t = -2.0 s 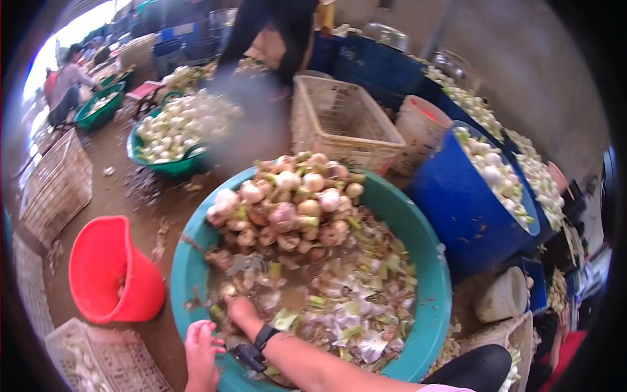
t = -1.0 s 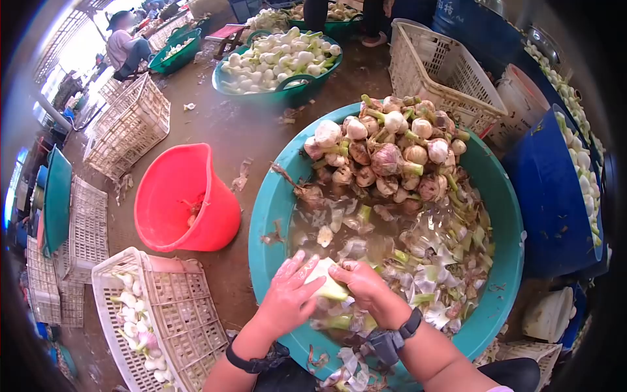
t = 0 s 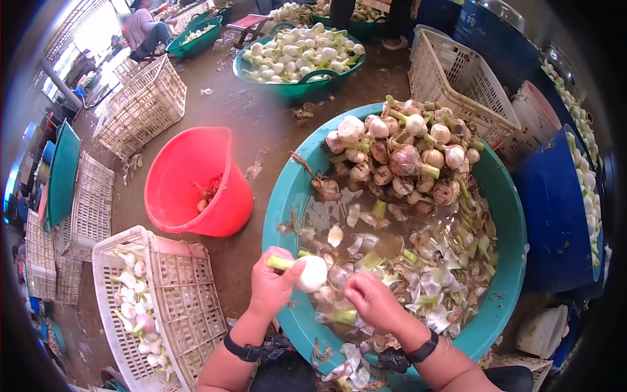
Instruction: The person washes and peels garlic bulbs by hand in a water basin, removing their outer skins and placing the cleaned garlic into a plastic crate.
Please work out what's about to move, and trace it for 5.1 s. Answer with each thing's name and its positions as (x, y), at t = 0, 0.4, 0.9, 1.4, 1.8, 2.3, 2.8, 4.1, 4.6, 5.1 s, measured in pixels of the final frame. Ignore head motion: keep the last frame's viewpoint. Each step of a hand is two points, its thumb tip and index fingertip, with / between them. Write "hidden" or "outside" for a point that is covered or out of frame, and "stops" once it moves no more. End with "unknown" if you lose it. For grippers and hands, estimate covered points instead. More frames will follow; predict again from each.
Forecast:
white garlic bulb with green stem: (310, 273) (303, 280) (293, 273) hidden hidden hidden hidden hidden hidden hidden
white garlic bulb with green stem: hidden hidden hidden hidden (313, 260) (307, 276) (309, 282) (299, 267) (309, 281) (307, 282)
left hand: (305, 260)/(293, 263) (295, 259)/(283, 267) (272, 247)/(274, 261) (284, 246)/(295, 246) (297, 250)/(301, 243) (311, 274)/(318, 261) (316, 279)/(323, 255) (281, 256)/(285, 253) (316, 285)/(307, 277) (300, 266)/(286, 276)
right hand: (341, 295)/(345, 288) (338, 303)/(341, 298) (351, 303)/(355, 288) (315, 246)/(313, 235) (326, 232)/(333, 213) (321, 284)/(329, 285) (325, 286)/(327, 288) (338, 322)/(333, 315) (323, 288)/(321, 279) (330, 289)/(331, 280)

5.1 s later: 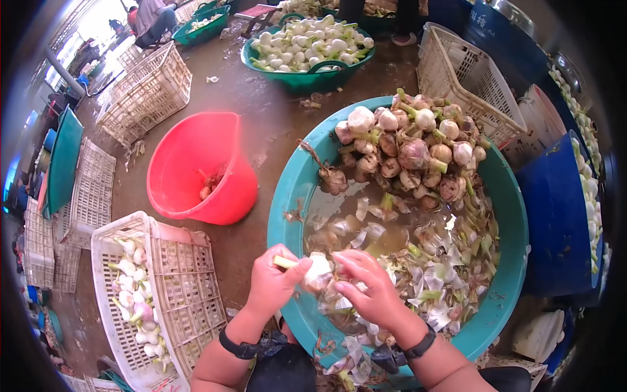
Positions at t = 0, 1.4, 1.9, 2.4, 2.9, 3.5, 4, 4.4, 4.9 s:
white garlic bulb with green stem: hidden (328, 264) (312, 275) (341, 271) (302, 197) (315, 224) hidden hidden hidden
purple-tinged garlic bulb: hidden hidden hidden hidden hidden hidden hidden (367, 224) (361, 243)
left hand: (308, 255)/(293, 264) (310, 258)/(300, 240) (321, 271)/(322, 261) (337, 282)/(356, 257) (283, 192)/(296, 193) (299, 206)/(319, 212) (351, 209)/(348, 196) (379, 208)/(375, 214) (373, 215)/(381, 230)
right hand: (338, 279)/(340, 269) (330, 246)/(326, 243) (338, 286)/(340, 285) (344, 259)/(337, 261) (420, 254)/(404, 250) (393, 288)/(403, 267) (570, 230)/(555, 189) (414, 247)/(407, 238) (372, 248)/(372, 254)

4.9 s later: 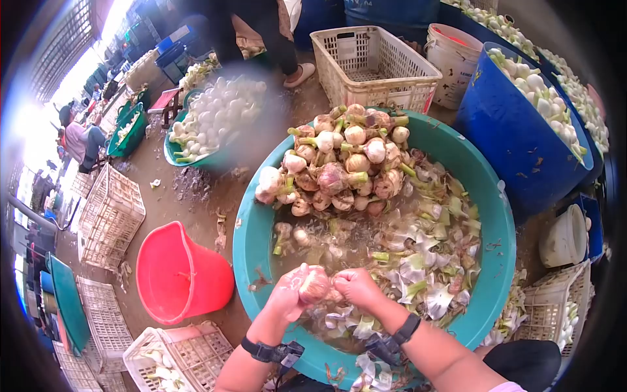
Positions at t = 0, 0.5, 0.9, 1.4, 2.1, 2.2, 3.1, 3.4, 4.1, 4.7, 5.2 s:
purple-tinged garlic bulb: (313, 285) (319, 287) (324, 289) (329, 291) (321, 306) (314, 305) (334, 306) (312, 303) (329, 300) (139, 376) hidden
small white garlic bulb: (302, 237) (302, 237) (302, 237) (302, 237) hidden hidden hidden hidden hidden (300, 244) (286, 290)
left hand: (306, 262)/(322, 269) (330, 290)/(322, 271) (286, 271)/(285, 265) (343, 311)/(329, 266) (330, 317)/(321, 285) (324, 318)/(309, 282) (321, 326)/(323, 291) (327, 314)/(319, 283) (334, 312)/(331, 292) (141, 363)/(132, 344) (253, 284)/(289, 278)
right hand: (329, 282)/(334, 285) (338, 276)/(334, 268) (303, 299)/(299, 289) (338, 291)/(325, 296) (345, 291)/(351, 293) (355, 293)/(362, 291) (342, 287)/(334, 294) (325, 302)/(326, 300) (336, 278)/(328, 284) (315, 263)/(318, 252) (288, 266)/(289, 249)

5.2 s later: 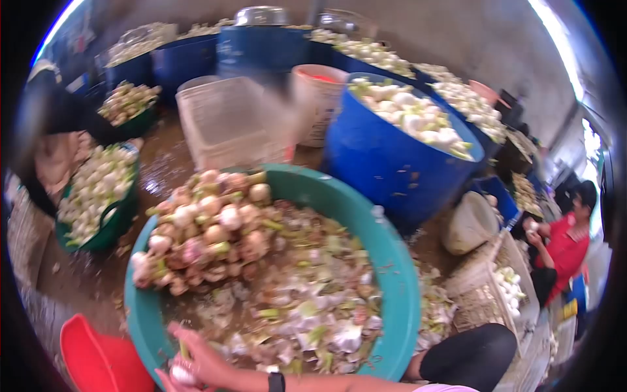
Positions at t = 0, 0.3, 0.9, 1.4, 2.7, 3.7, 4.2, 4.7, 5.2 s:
small white garlic bulb: (183, 371) (206, 368) (183, 367) (166, 366) hidden hidden hidden hidden hidden
white garlic bulb with long green stem: hidden hidden hidden hidden hidden (209, 374) (180, 369) hidden hidden
left hand: (155, 371)/(184, 359) (213, 368)/(213, 364) (231, 384)/(225, 369) (149, 364)/(162, 358) (176, 364)/(181, 361) (211, 381)/(194, 360) (163, 368)/(165, 359) unknown
right hand: (178, 349)/(173, 333) (228, 378)/(226, 372) (229, 376)/(224, 383) (263, 355)/(256, 359) (187, 323)/(188, 315) (211, 358)/(210, 362) (213, 379)/(215, 383) (252, 340)/(252, 311) (283, 348)/(282, 341)

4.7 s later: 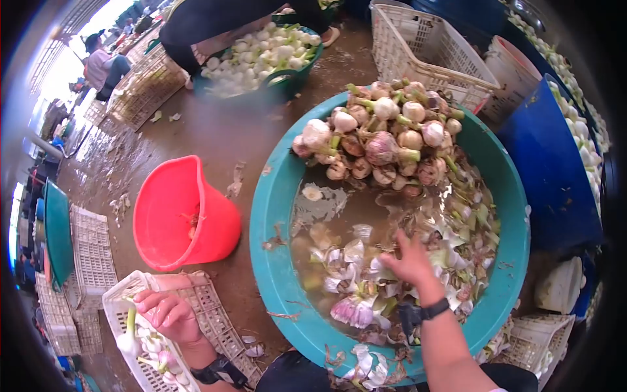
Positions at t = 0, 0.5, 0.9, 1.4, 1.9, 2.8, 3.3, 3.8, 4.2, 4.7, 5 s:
white garlic bulb with green stem: hidden hidden hidden (386, 327) (349, 276) (360, 285) (311, 257) (468, 221) hidden hidden hidden
left hand: (135, 301)/(136, 297) (231, 245)/(276, 253) (318, 259)/(326, 261) (381, 302)/(375, 289) (355, 290)/(355, 257) (350, 289)/(367, 267) (294, 243)/(302, 248) (311, 253)/(329, 254) (360, 242)/(355, 239) (389, 295)/(380, 268) (406, 303)/(404, 265)
right hand: (381, 259)/(398, 231) (399, 282)/(400, 275) (395, 312)/(393, 310) (386, 333)/(383, 315) (398, 298)/(398, 273) (371, 271)/(363, 276) (386, 299)/(381, 293) (511, 217)/(471, 193) (419, 272)/(431, 268) (398, 309)/(395, 298) (404, 295)/(405, 278)

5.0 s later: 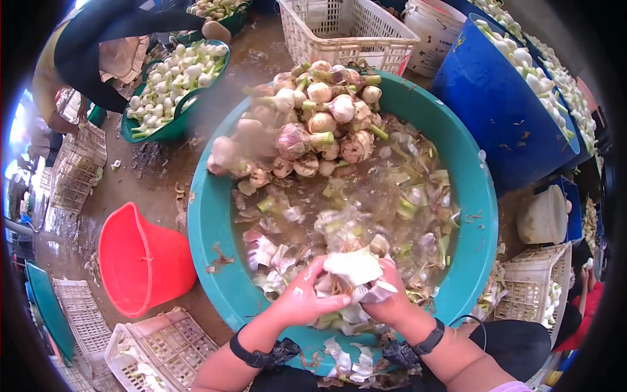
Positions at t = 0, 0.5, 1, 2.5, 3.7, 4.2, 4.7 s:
small white garlic bulb: (331, 287) (306, 281) (296, 277) (254, 272) (527, 25) hidden hidden
large purple-striped garlic bulb: (293, 140) (293, 140) (293, 140) (293, 140) (291, 140) (289, 251) (285, 261)
left hand: (350, 296)/(340, 256) (311, 291)/(300, 267) (306, 282)/(305, 269) (234, 257)/(245, 256) (321, 297)/(310, 285) (283, 247)/(296, 249) (262, 252)/(279, 239)
right hand: (349, 287)/(345, 269) (373, 272)/(363, 254) (315, 276)/(310, 273) (362, 273)/(367, 277) (293, 145)/(306, 127) (303, 270)/(310, 272) (308, 257)/(300, 270)

